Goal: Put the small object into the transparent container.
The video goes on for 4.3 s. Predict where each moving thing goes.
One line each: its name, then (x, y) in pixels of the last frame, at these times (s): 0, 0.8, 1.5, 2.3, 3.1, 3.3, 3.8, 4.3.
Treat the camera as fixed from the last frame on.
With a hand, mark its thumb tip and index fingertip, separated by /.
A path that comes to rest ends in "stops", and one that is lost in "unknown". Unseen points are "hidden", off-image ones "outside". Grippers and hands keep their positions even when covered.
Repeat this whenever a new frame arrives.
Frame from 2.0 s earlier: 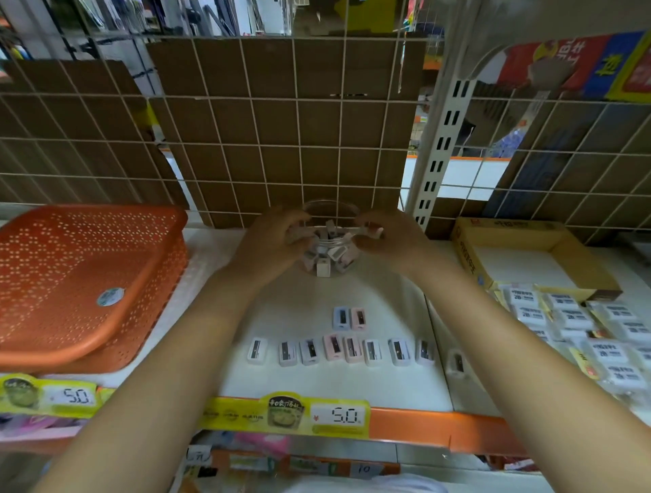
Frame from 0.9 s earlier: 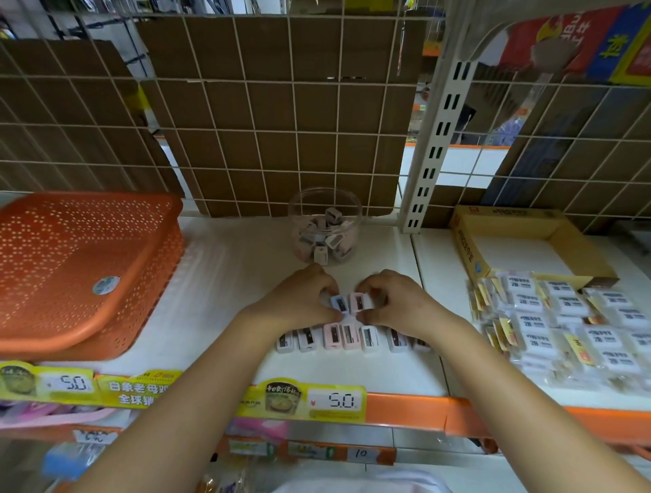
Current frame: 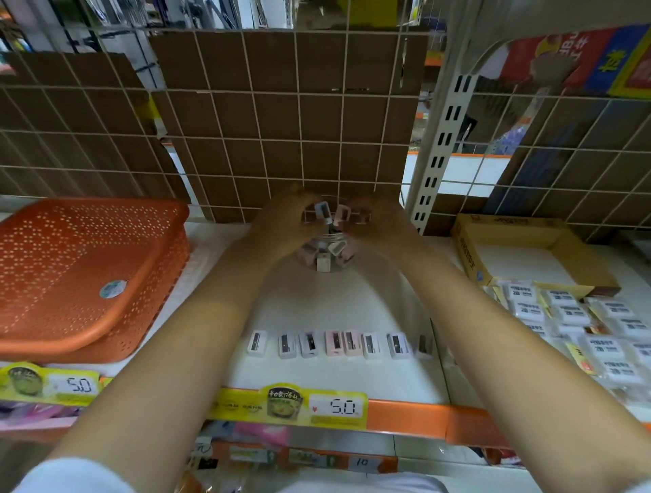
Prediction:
white pencil sharpener: (256, 343) (256, 343) (312, 310) hidden hidden hidden hidden hidden
white pencil sharpener: hidden (453, 356) (392, 315) hidden hidden hidden hidden hidden
pale blue pencil sharpener: (286, 345) (286, 345) (286, 345) (286, 345) (286, 344) (293, 332) (319, 284) hidden
pale blue pencil sharpener: (424, 346) (424, 346) (424, 346) (424, 346) (424, 344) (419, 333) (374, 285) hidden
left hand: (326, 218)/(324, 195) (263, 362)/(263, 310) (318, 330)/(309, 304) (323, 230)/(319, 215) (299, 359)/(288, 326) (304, 349)/(293, 322) (326, 299)/(318, 267) (322, 222)/(316, 199)
right hand: (339, 222)/(339, 209) (439, 359)/(440, 345) (383, 335)/(378, 304) (329, 222)/(334, 203) (417, 355)/(418, 319) (413, 345)/(409, 313) (368, 302)/(358, 263) (342, 213)/(339, 207)

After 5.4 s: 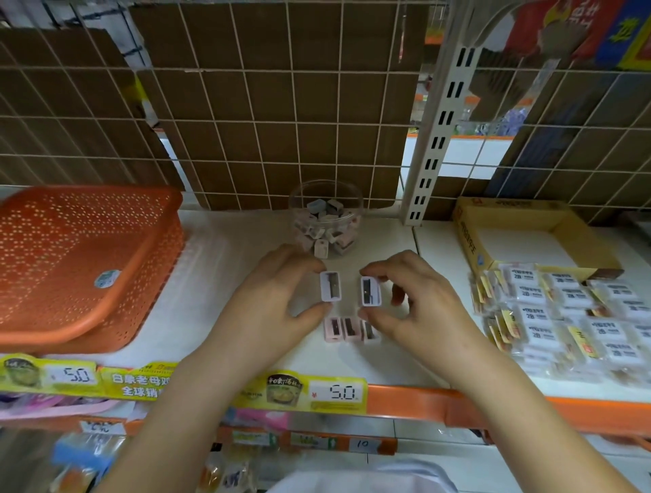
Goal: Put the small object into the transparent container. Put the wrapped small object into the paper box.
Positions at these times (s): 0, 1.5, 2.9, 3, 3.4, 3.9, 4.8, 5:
pink pencil sharpener: (351, 328) (351, 328) (350, 328) (354, 325) (333, 196) hidden hidden hidden
orange plastic basket: (75, 264) (75, 264) (75, 264) (75, 264) (75, 264) (40, 267) (168, 238) (169, 236)
left hand: (329, 303)/(324, 271) (339, 332)/(331, 312) (299, 297)/(294, 285) (299, 298)/(293, 288) (294, 239)/(298, 225) (160, 217)/(154, 191) (185, 279)/(147, 310) (183, 280)/(153, 310)
right hand: (360, 310)/(354, 271) (367, 336)/(362, 304) (345, 348)/(341, 307) (346, 340)/(340, 308) (324, 200)/(328, 197) (223, 210)/(215, 192) (302, 218)/(303, 206) (344, 216)/(340, 217)

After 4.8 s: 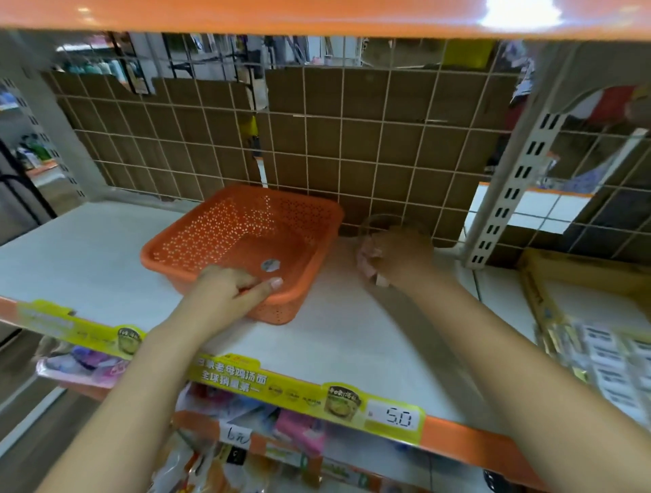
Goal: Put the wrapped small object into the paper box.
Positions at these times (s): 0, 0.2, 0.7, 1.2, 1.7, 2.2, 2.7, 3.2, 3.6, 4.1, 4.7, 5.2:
wrapped white 2B eraser: (602, 346) (602, 346) (602, 346) (602, 346) (599, 345) (606, 339) (561, 298) (575, 297) (588, 297) stops
wrapped white 2B eraser: outside outside outside outside outside outside (613, 302) (594, 300) (638, 305) stops
wrapped white 2B eraser: hidden hidden hidden hidden hidden hidden (540, 344) (540, 344) (540, 344) (546, 343) (580, 330) (563, 300)
left hand: (276, 285)/(238, 307) (276, 285)/(243, 308) (337, 281)/(332, 257) (588, 330)/(557, 302) (615, 354)/(588, 322) (603, 342)/(614, 321) (567, 283)/(565, 272) (565, 289)/(557, 285) (605, 295)/(583, 291) (577, 342)/(567, 318) (594, 337)/(611, 311) (576, 289)/(583, 282)
right hand: (372, 248)/(373, 237) (412, 250)/(406, 251) (438, 266)/(428, 248) outside outside outside (600, 294)/(593, 275) (591, 297)/(588, 297) outside/(634, 295) outside/(627, 327) outside (643, 301)/(625, 282)

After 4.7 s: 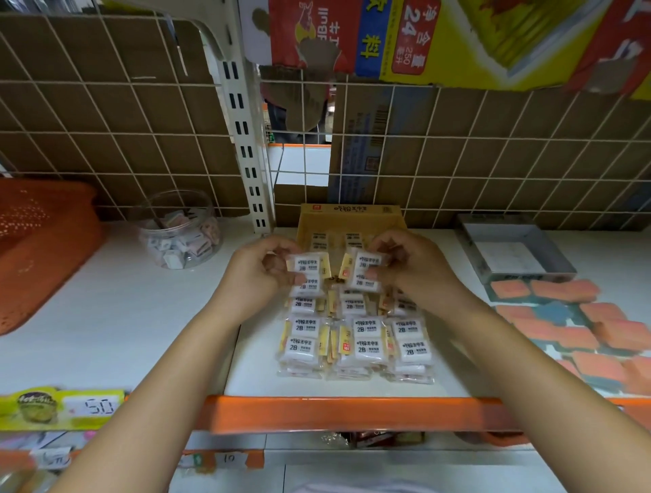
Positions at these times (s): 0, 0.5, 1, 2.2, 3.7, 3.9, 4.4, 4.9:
wrapped white 2B eraser: (307, 273) (322, 247) (321, 252) (319, 259) (319, 259) (319, 259) (319, 259) hidden
wrapped white 2B eraser: (365, 271) (381, 241) stops
wrapped white 2B eraser: (303, 304) (303, 304) (303, 304) (301, 293) (351, 261) stops
wrapped white 2B eraser: (405, 300) (405, 300) (405, 300) (405, 295) (387, 261) stops
wrapped white 2B eraser: (302, 338) (302, 338) (302, 338) (302, 338) (302, 338) (302, 338) (305, 339) (308, 279)
wrapped white 2B eraser: (411, 341) (411, 341) (411, 341) (411, 341) (411, 341) (411, 341) (416, 344) (414, 292)
left hand: (303, 279)/(303, 252) (318, 236)/(330, 228) (312, 243)/(316, 238) (303, 300)/(306, 276) (355, 245)/(357, 231) (340, 270)/(346, 252) (315, 323)/(310, 314) (307, 271)/(313, 258)
right hand: (363, 273)/(367, 253) (380, 236)/(371, 221) (382, 235)/(381, 234) (405, 296)/(397, 273) (390, 245)/(380, 234) (398, 285)/(388, 276) (408, 336)/(410, 320) (411, 288)/(418, 269)

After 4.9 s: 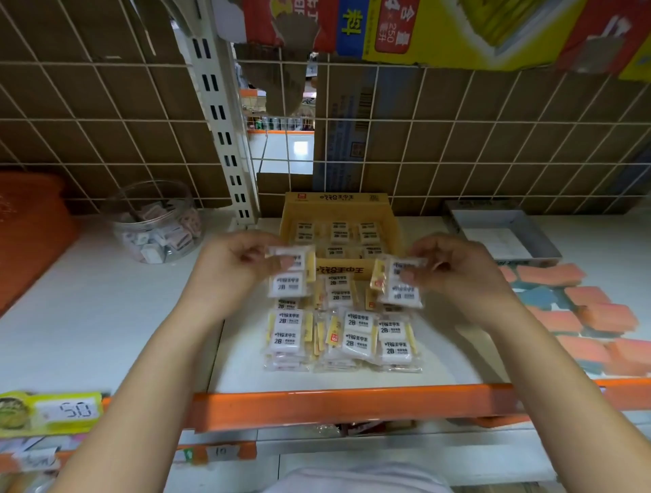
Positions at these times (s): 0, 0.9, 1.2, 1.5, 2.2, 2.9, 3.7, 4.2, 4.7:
wrapped white 2B eraser: (291, 271) (300, 246) stops
wrapped white 2B eraser: (401, 282) (376, 247) stops
wrapped white 2B eraser: (287, 331) (287, 331) (287, 331) (287, 330) (286, 284) (303, 222) (303, 229) stops
wrapped white 2B eraser: (356, 333) (356, 333) (356, 333) (357, 333) (356, 293) (343, 248) stops
left hand: (291, 263)/(296, 249) (299, 236)/(304, 235) (305, 237)/(301, 242) (283, 307)/(283, 284) (278, 270)/(280, 255) (302, 206)/(301, 202) (297, 208)/(297, 201) (288, 318)/(285, 293) (294, 328)/(292, 315)
right hand: (397, 277)/(405, 257) (371, 248)/(373, 235) (372, 247)/(363, 241) (352, 319)/(348, 296) (357, 288)/(360, 271) (339, 243)/(337, 235) (349, 236)/(342, 234) (384, 322)/(377, 304) (386, 325)/(379, 311)

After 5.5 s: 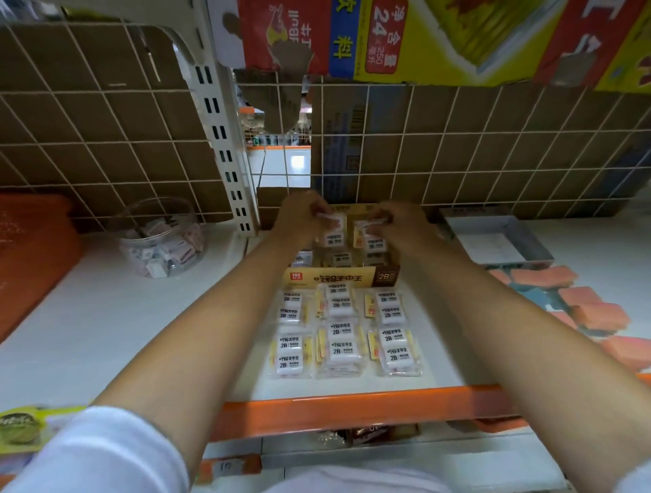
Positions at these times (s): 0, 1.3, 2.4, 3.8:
wrapped white 2B eraser: (289, 355) (289, 355) (289, 357) (304, 248)
wrapped white 2B eraser: (395, 348) (395, 348) (399, 350) (337, 246)
left hand: (337, 223)/(334, 214) (331, 219)/(333, 211) (284, 347)/(283, 334) (299, 246)/(310, 238)
right hand: (367, 226)/(364, 217) (369, 223)/(363, 224) (397, 342)/(390, 328) (345, 245)/(336, 244)

